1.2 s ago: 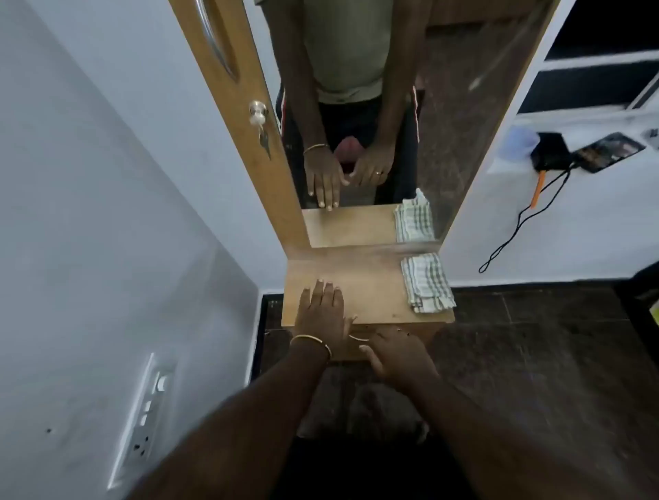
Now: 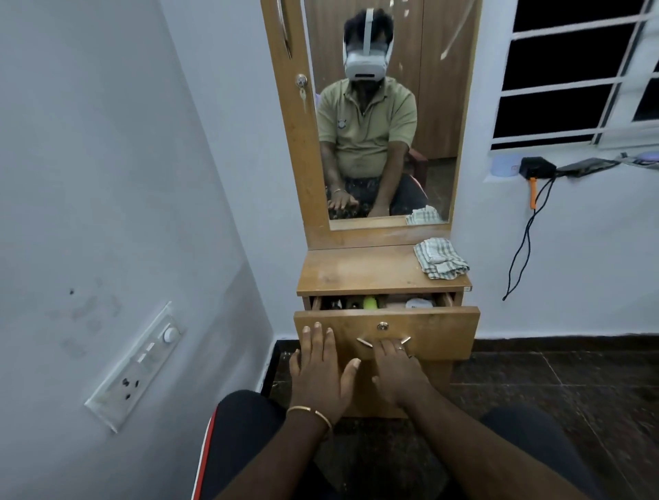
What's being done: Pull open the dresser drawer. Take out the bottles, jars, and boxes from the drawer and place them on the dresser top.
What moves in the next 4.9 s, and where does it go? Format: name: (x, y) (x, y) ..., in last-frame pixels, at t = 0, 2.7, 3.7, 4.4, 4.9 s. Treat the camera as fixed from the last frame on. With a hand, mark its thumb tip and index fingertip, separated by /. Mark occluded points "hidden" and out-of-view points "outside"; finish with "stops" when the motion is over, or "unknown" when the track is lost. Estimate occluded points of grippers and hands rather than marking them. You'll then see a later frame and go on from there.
wooden dresser drawer: (386, 322) (393, 370) stops
orange nail polish bottle: hidden (318, 332) hidden (328, 242) (327, 244)
lime green nail polish bottle: hidden (319, 342) (333, 321) (343, 240) (339, 246)
left hand: (354, 358)/(329, 326) (306, 325)/(310, 327) (328, 325)/(322, 327) (326, 228)/(327, 230) (328, 233)/(327, 235)
right hand: (371, 377)/(373, 339) (338, 339)/(334, 344) (336, 319)/(331, 314) (346, 233)/(340, 227) (341, 238)/(335, 230)

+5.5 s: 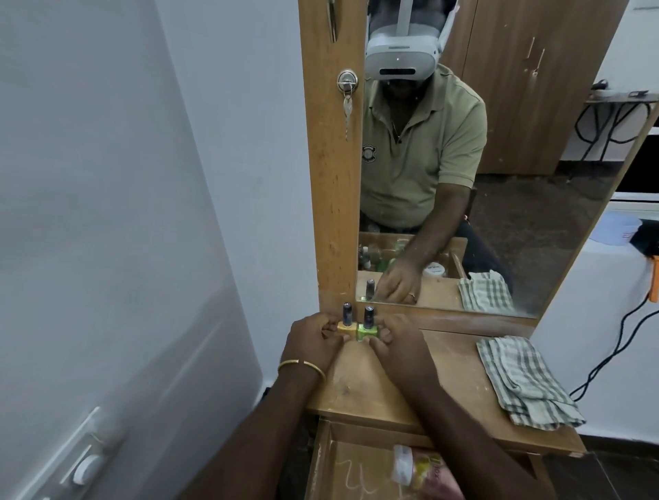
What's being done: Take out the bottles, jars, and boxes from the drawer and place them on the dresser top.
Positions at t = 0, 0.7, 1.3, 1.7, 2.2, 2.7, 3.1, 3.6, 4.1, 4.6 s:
beige nail polish bottle with black cap: hidden hidden outside outside (345, 413) (353, 330) (351, 331) (350, 325) stops
grey nail polish bottle: outside outside outside outside (374, 390) (369, 336) (370, 332) (369, 327) (367, 318) (367, 318)
left hand: (347, 333)/(339, 317) (341, 368)/(337, 352) outside outside (339, 390)/(349, 381) (350, 314)/(355, 303) (343, 345)/(341, 326) (345, 339)/(339, 329) (336, 454)/(331, 442) outside
right hand: (369, 337)/(371, 320) (379, 366)/(382, 343) outside outside (379, 387)/(379, 386) (370, 333)/(377, 330) (364, 349)/(372, 324) (363, 347)/(370, 332) (361, 467)/(365, 440) outside

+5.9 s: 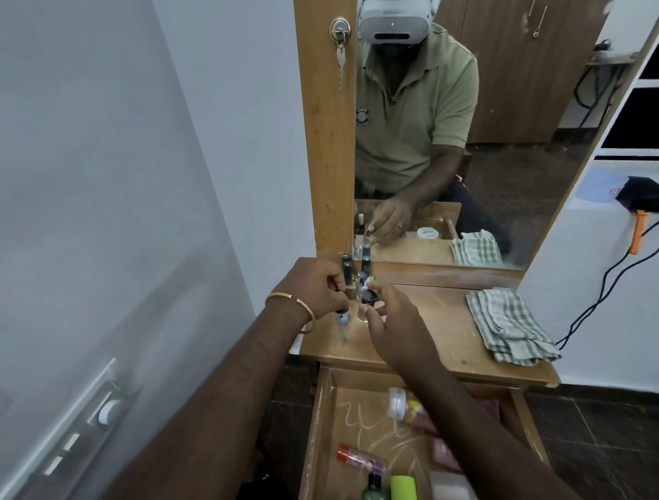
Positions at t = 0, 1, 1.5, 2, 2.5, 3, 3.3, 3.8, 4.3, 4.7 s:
dark nail polish bottle with white label: (343, 311) (347, 296) (347, 296) (348, 286) stops
clear nail polish bottle with dark cap: (367, 303) (362, 295) (363, 295) (363, 289) stops
brown nail polish bottle with black cap: hidden hidden hidden outside outside outside (330, 497) (341, 320) (343, 308) (345, 305)
dark nail polish bottle with white cap: outside outside outside outside outside outside outside (365, 321) (360, 312) (358, 307)
left hand: (343, 303)/(344, 295) (349, 310)/(340, 295) (350, 312)/(338, 296) (340, 433)/(341, 415) outside outside outside/(337, 495) (351, 328)/(351, 312) (348, 330)/(339, 295) (350, 325)/(331, 303)
right hand: (365, 306)/(366, 285) (363, 313)/(369, 301) (363, 314)/(368, 300) (365, 365)/(377, 341) outside outside outside (365, 323)/(368, 322) (360, 325)/(360, 312) (359, 326)/(363, 310)

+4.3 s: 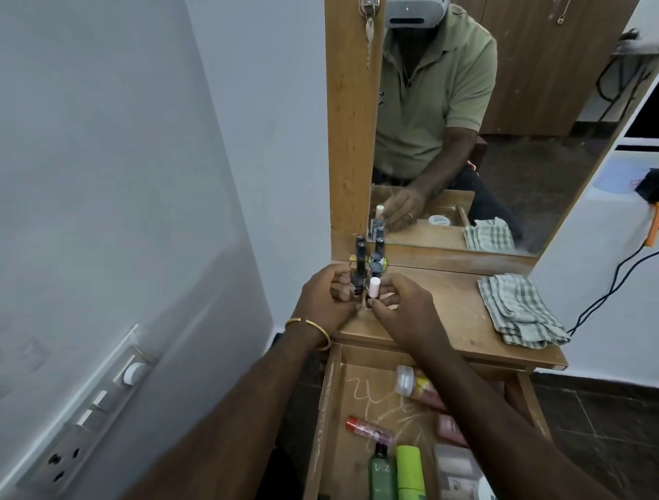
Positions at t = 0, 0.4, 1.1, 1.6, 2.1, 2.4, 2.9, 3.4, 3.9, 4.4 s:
small coral nail polish bottle with black cap: outside outside outside outside (350, 386) (358, 319) (357, 294) stops
pink lip balm with red cap: (369, 431) (369, 431) (369, 431) (369, 431) (369, 431) (369, 431) (369, 431) (358, 427) (362, 410) (392, 301)
left hand: (361, 307)/(353, 274) (362, 304)/(344, 282) (359, 310)/(341, 286) (335, 427)/(331, 413) (337, 400)/(352, 384) (360, 337)/(358, 320) (359, 309)/(351, 294) (363, 308)/(351, 296) stops
right hand: (372, 303)/(373, 291) (371, 305)/(376, 290) (366, 320)/(381, 302) outside (355, 395)/(366, 406) (367, 334)/(370, 324) (377, 409)/(385, 396) (365, 426)/(371, 412) (364, 415)/(369, 409) (384, 309)/(389, 301)

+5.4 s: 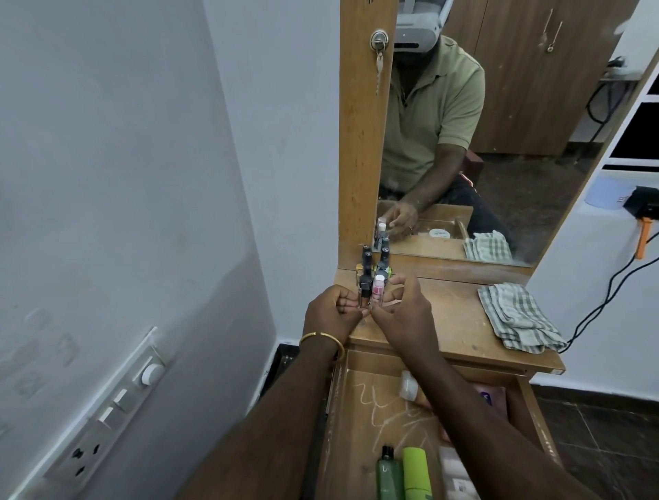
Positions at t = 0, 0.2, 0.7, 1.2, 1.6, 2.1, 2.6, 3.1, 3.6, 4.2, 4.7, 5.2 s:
clear green bottle with black cap: (389, 476) (389, 476) (389, 476) (389, 476) (394, 482) (395, 487) (365, 315) (364, 311) (361, 309) stops
neon yellow-green cylindrical bottle: (416, 475) (416, 475) (416, 475) (416, 475) (416, 475) (416, 475) (435, 498) (430, 494) (428, 492) (432, 411) (409, 274) (403, 269)
left hand: (367, 314)/(357, 302) (368, 315)/(357, 302) (379, 339)/(364, 309) (393, 458)/(398, 432) outside/(386, 453) outside/(403, 448) (372, 327)/(365, 296) (370, 318)/(369, 291) (368, 318)/(362, 281) (336, 302)/(332, 307) stops
right hand: (372, 303)/(389, 283) (374, 309)/(394, 285) (408, 364)/(419, 350) (415, 447)/(415, 435) (408, 448)/(411, 429) (418, 441)/(416, 442) (401, 471)/(414, 441) (399, 475)/(416, 447) (397, 483)/(420, 453) (429, 422)/(437, 382) (397, 276)/(420, 243) (394, 271)/(415, 246)

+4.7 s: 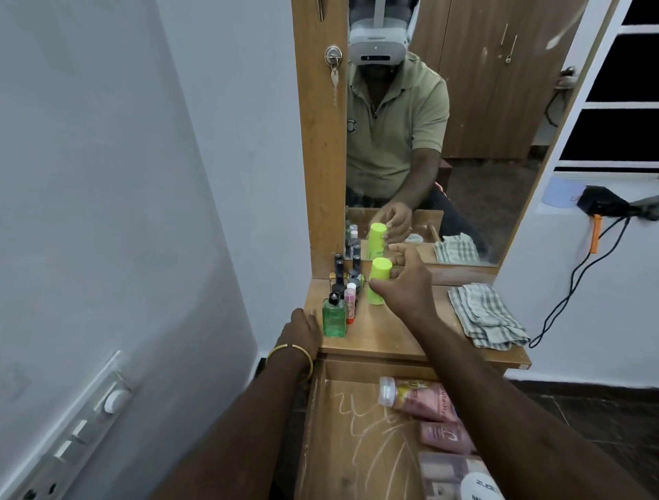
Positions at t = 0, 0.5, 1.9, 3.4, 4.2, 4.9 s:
small pink bottle with pale cap: (447, 437) (447, 437) (449, 432) (395, 272) stops
left hand: (311, 310)/(306, 321) (312, 310)/(307, 320) (310, 311)/(304, 321) (311, 311)/(305, 323) (312, 313)/(303, 325) (396, 414)/(397, 390)
right hand: (368, 283)/(388, 249) (365, 278)/(384, 252) (476, 434)/(470, 417) (397, 263)/(399, 245) (437, 422)/(433, 389) (433, 441)/(434, 392)

